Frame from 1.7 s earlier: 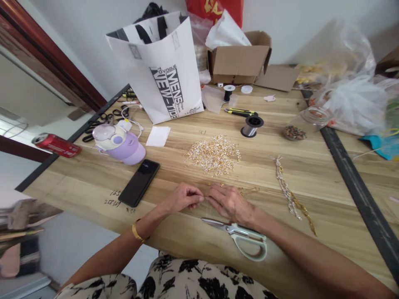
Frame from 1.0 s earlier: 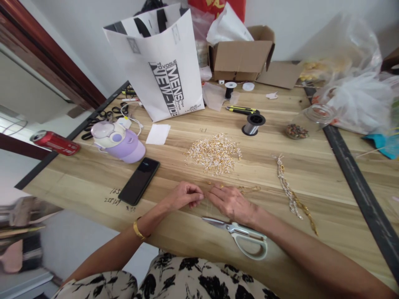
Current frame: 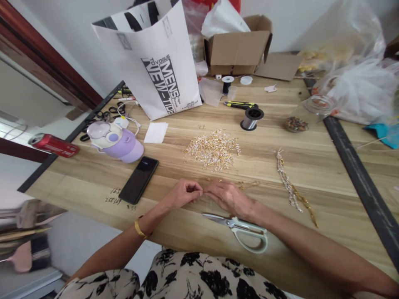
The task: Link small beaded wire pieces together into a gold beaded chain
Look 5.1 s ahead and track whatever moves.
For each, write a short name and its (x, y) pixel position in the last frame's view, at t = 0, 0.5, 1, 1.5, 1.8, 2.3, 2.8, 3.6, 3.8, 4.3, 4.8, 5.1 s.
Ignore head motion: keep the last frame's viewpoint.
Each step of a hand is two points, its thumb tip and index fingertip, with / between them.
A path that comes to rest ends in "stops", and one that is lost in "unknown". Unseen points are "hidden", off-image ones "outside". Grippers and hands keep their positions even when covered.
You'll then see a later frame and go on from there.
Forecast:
left hand: (205, 194)/(202, 197) (207, 191)/(206, 188) (195, 186)/(198, 188) (201, 191)/(203, 193) (201, 190)/(202, 194) (204, 189)/(202, 192) (207, 188)/(202, 191) (207, 187)/(206, 186) (207, 187)/(207, 185) (209, 187)/(206, 189) stops
right hand: (206, 195)/(206, 197) (207, 188)/(208, 193) (210, 183)/(211, 188) (210, 184)/(210, 189) (209, 184)/(210, 189) (208, 189)/(206, 191) (209, 191)/(206, 192) (210, 188)/(206, 192) (210, 188)/(205, 192) (211, 187)/(202, 187) (210, 186)/(207, 188) (214, 185)/(209, 173)

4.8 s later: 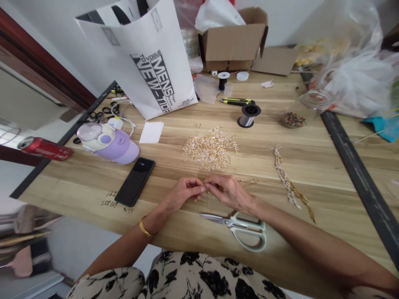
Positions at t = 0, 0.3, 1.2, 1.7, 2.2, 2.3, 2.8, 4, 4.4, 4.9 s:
right hand: (207, 186)/(204, 188) (211, 185)/(206, 173) (211, 181)/(206, 180) (210, 182)/(205, 185) (210, 184)/(208, 188) (210, 184)/(209, 188) (214, 191)/(212, 194) (212, 190)/(212, 193) stops

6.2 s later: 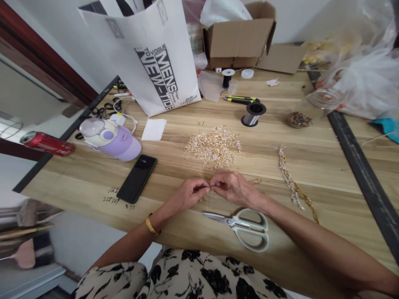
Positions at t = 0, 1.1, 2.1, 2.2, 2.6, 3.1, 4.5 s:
left hand: (210, 190)/(208, 196) (200, 184)/(200, 189) (195, 180)/(197, 181) (193, 178)/(195, 177) (195, 176)/(196, 176) (197, 175)/(195, 179) (203, 181)/(207, 175)
right hand: (215, 188)/(213, 190) (213, 181)/(210, 186) (210, 186)/(208, 189) (210, 185)/(208, 188) stops

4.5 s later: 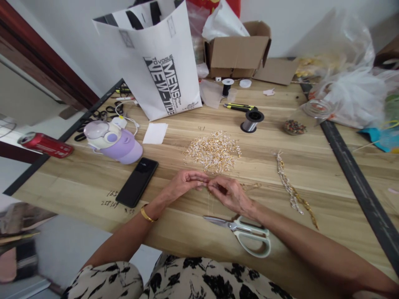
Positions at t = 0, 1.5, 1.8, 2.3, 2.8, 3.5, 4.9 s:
left hand: (205, 185)/(209, 179) (209, 184)/(206, 184) (209, 185)/(207, 185) (209, 186)/(207, 186) (210, 187)/(207, 186) (210, 183)/(207, 186) (207, 186)/(203, 187)

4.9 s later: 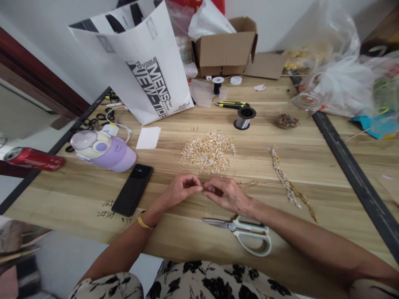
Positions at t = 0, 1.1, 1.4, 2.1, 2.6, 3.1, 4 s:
left hand: (203, 189)/(199, 190) (194, 177)/(194, 178) (194, 181)/(194, 183) (195, 180)/(194, 183) (199, 182)/(197, 184) (204, 183)/(201, 184) (204, 182)/(203, 181)

